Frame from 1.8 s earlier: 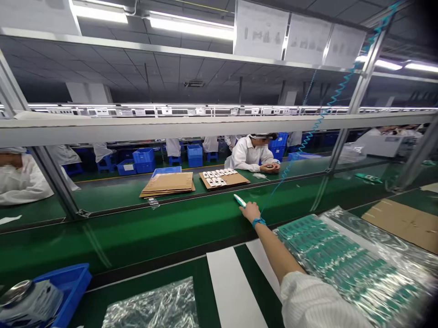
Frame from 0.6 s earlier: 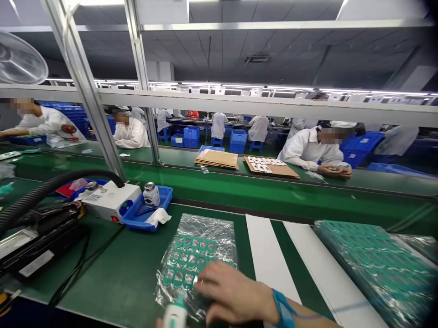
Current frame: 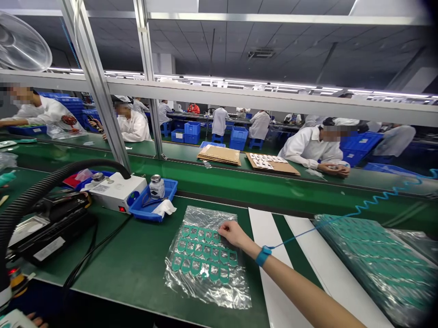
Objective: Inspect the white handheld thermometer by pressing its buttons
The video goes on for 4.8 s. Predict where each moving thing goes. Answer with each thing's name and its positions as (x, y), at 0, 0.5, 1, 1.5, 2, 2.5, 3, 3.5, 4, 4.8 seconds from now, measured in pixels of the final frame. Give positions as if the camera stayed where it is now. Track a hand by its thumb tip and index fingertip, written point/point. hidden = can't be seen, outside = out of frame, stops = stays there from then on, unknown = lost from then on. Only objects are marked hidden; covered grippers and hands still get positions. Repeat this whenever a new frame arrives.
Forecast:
white handheld thermometer: hidden (155, 304) (223, 280) (225, 284) (235, 294) (269, 288) (267, 282) stops
green thermometer faceplate: (231, 242) (231, 255) (226, 262) (228, 267) (238, 285) (270, 275) (268, 276) stops
right hand: (219, 230)/(223, 236) (219, 228)/(225, 235) (229, 255)/(234, 263) (230, 261)/(238, 263) (245, 278)/(244, 261) (290, 236)/(285, 234) (278, 229)/(273, 224) (275, 222)/(272, 220) stops

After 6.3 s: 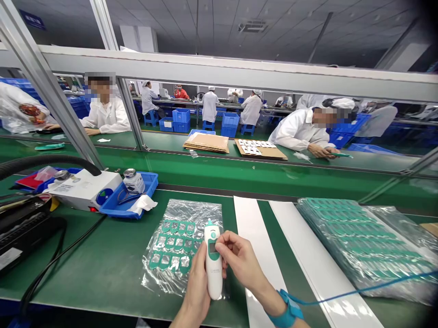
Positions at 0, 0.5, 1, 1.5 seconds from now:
left hand: (207, 240)/(218, 248) (207, 242)/(212, 244) (211, 248)/(205, 242) (220, 250)/(219, 247)
right hand: (216, 242)/(218, 249) (215, 244)/(217, 251) (216, 245)/(217, 254) (219, 240)/(221, 240)

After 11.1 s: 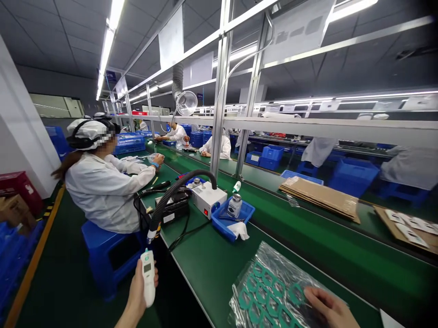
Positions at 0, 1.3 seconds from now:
white handheld thermometer: (148, 277) outside
green thermometer faceplate: (296, 294) outside
left hand: (145, 258)/(155, 261) (294, 311)/outside
right hand: (304, 289)/(311, 304) (312, 327)/outside

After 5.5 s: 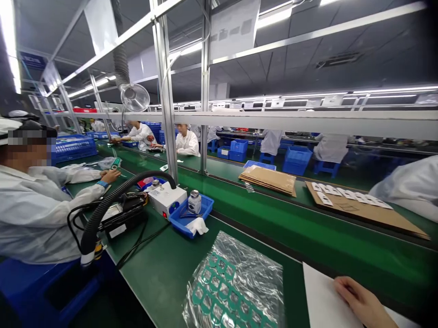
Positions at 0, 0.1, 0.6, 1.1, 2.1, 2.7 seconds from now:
white handheld thermometer: hidden outside (248, 327) outside outside outside
green thermometer faceplate: hidden hidden (249, 308) (249, 315) (250, 323) (244, 322)
left hand: (260, 272)/(269, 278) (269, 289)/(280, 300) (242, 289)/(261, 313) (241, 299)/(255, 312) (240, 310)/(245, 311) (249, 321)/(248, 314)
right hand: (329, 282)/(333, 289) (327, 279)/(331, 286) (271, 292)/(277, 305) (251, 307)/(256, 321) (251, 312)/outside (254, 312)/(255, 312)

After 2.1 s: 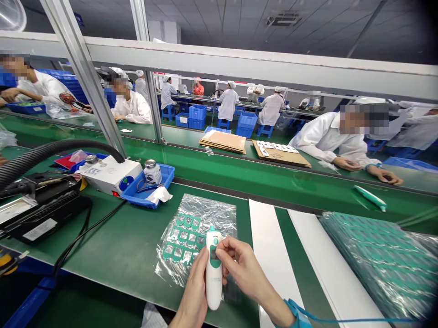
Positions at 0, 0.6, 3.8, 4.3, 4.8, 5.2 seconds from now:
white handheld thermometer: (214, 269) (210, 272) (211, 160) stops
white handheld thermometer: (370, 198) (370, 198) hidden hidden (43, 326) (174, 279)
green thermometer faceplate: hidden hidden hidden (205, 227) (202, 241) (184, 257)
left hand: (207, 250)/(211, 248) (214, 254)/(213, 249) unknown
right hand: (216, 248)/(219, 258) (218, 247)/(219, 246) (193, 231)/(184, 222) (200, 218)/(202, 222) (193, 220)/(198, 224) (189, 246)/(197, 252)

